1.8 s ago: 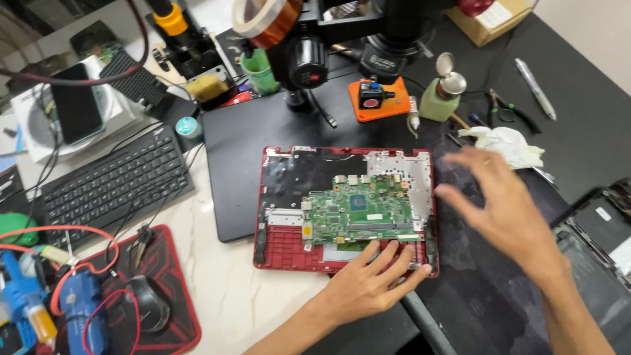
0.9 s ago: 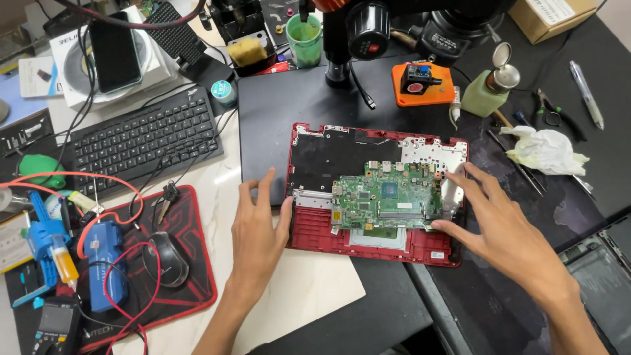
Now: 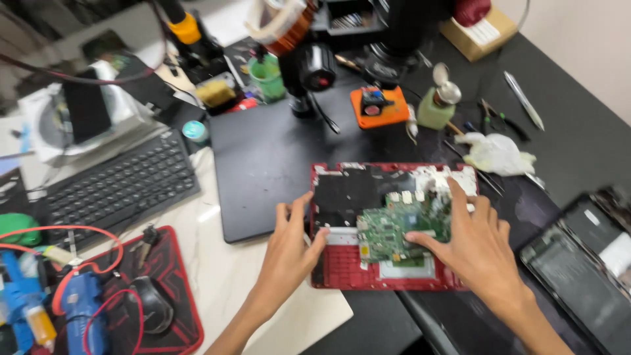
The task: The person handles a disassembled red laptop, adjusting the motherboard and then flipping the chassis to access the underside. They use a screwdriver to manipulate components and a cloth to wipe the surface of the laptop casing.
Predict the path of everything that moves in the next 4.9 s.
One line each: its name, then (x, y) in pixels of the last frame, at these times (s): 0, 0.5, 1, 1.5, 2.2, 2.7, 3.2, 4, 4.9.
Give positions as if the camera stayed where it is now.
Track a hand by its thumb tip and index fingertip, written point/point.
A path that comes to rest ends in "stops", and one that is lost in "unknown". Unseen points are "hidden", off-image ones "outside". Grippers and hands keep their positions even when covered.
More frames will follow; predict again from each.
green laptop motherboard: (404, 229) (414, 232) (422, 188) (372, 192) (366, 195) (367, 191) (367, 197) stops
left hand: (325, 230)/(308, 193) (312, 221)/(305, 182) (316, 223)/(301, 189) (304, 210)/(307, 195) (304, 204)/(308, 193) (305, 205)/(308, 195) (307, 207)/(310, 195) (318, 214)/(308, 194) (317, 212)/(308, 193)
right hand: (409, 240)/(456, 180) (447, 217)/(447, 199) (479, 166)/(463, 154) (416, 173)/(408, 161) (408, 172)/(400, 162) (410, 169)/(402, 159) (407, 175)/(398, 165) (406, 175)/(405, 160) (415, 184)/(427, 171)

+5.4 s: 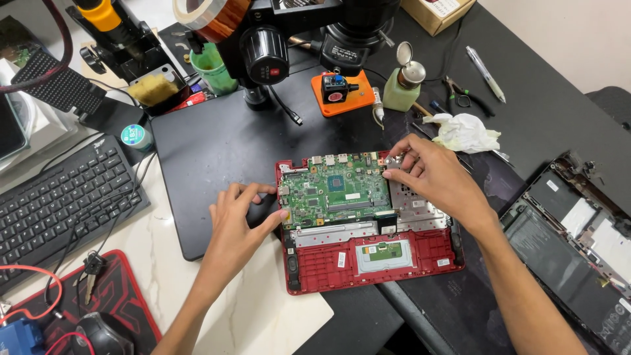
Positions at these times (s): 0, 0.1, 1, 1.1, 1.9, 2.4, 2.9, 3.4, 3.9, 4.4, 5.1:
left hand: (285, 215)/(274, 194) (286, 215)/(275, 195) (283, 222)/(287, 213) (282, 228)/(285, 215) (285, 253)/(289, 233) (286, 252)/(289, 233) (286, 253)/(291, 232) (286, 241)/(286, 227) (278, 238)/(285, 223) stops
right hand: (386, 174)/(394, 159) (384, 175)/(394, 158) (316, 251)/(308, 230) (314, 255)/(307, 230) (312, 260)/(302, 233) (312, 260)/(302, 232) (311, 259)/(302, 232) (310, 260)/(302, 233) (311, 260)/(301, 231) stops

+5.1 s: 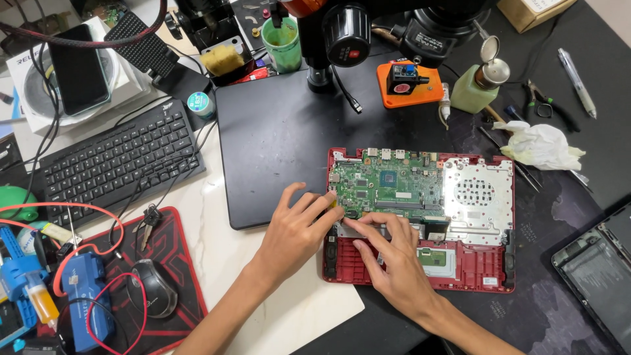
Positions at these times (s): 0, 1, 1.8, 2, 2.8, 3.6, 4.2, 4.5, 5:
left hand: (326, 220)/(336, 207) (335, 223)/(338, 211) (335, 221)/(339, 211) (331, 219)/(338, 211) (338, 224)/(339, 208) (397, 250)/(398, 224) (426, 254)/(438, 225) (423, 257)/(437, 228) (416, 259)/(435, 229)
right hand: (359, 248)/(350, 221) (358, 249)/(349, 221) (354, 251)/(349, 221) (354, 252)/(348, 221) (356, 246)/(352, 223) (458, 244)/(457, 217) (446, 251)/(449, 217) (444, 251)/(448, 221) (445, 252)/(447, 222)

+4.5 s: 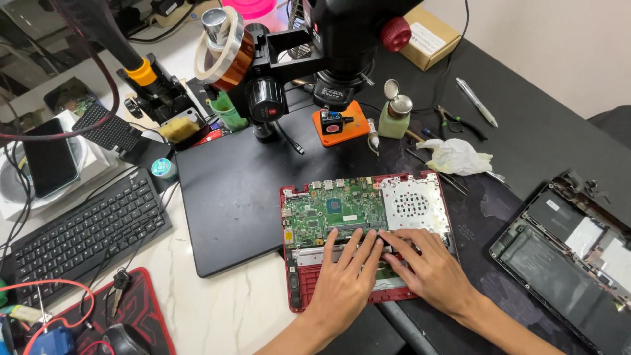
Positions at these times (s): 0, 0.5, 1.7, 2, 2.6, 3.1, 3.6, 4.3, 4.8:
left hand: (372, 270)/(376, 240) (366, 273)/(376, 242) (370, 269)/(371, 244) (368, 270)/(371, 243) (369, 269)/(372, 243) (367, 269)/(371, 238) (367, 268)/(371, 237) (320, 260)/(314, 232) (296, 266)/(282, 235)
right hand: (389, 261)/(385, 233) (389, 262)/(383, 234) (390, 259)/(388, 241) (390, 260)/(388, 242) (391, 262)/(389, 243) (391, 263)/(388, 243) (392, 260)/(391, 242) (436, 257)/(448, 225) (444, 247)/(450, 216)

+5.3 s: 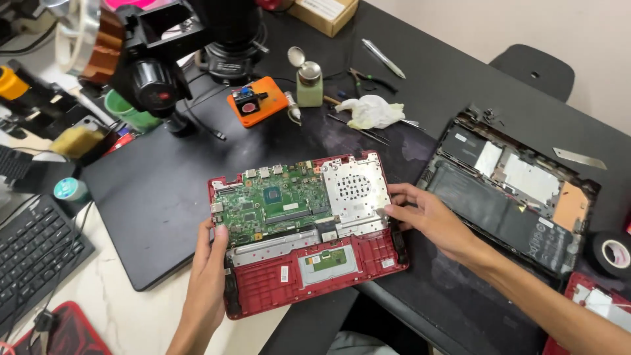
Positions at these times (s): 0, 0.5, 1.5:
red laptop palmrest chassis: (306, 230) (273, 215) (204, 215)
left hand: (219, 226)/(232, 216) (188, 218)/(194, 211) (148, 235)/(106, 212)
right hand: (391, 209)/(381, 194) (356, 188)/(345, 177) (282, 187)/(280, 157)

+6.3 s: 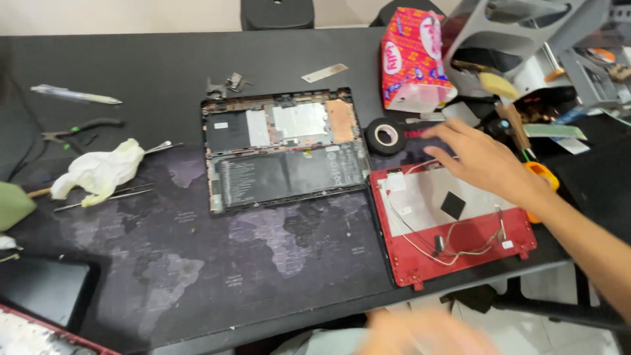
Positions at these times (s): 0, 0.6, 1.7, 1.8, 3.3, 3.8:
red laptop screen lid with cables: (452, 217) (451, 217) (330, 219) (313, 227) outside outside
left hand: (417, 349)/(424, 333) (376, 232)/(364, 213) (235, 254)/(228, 226) (214, 268)/(205, 236) outside outside
right hand: (428, 155)/(425, 141) (530, 223)/(541, 208) (414, 204)/(412, 190) (402, 204)/(399, 191) (174, 302)/(165, 296) (187, 278)/(163, 276)

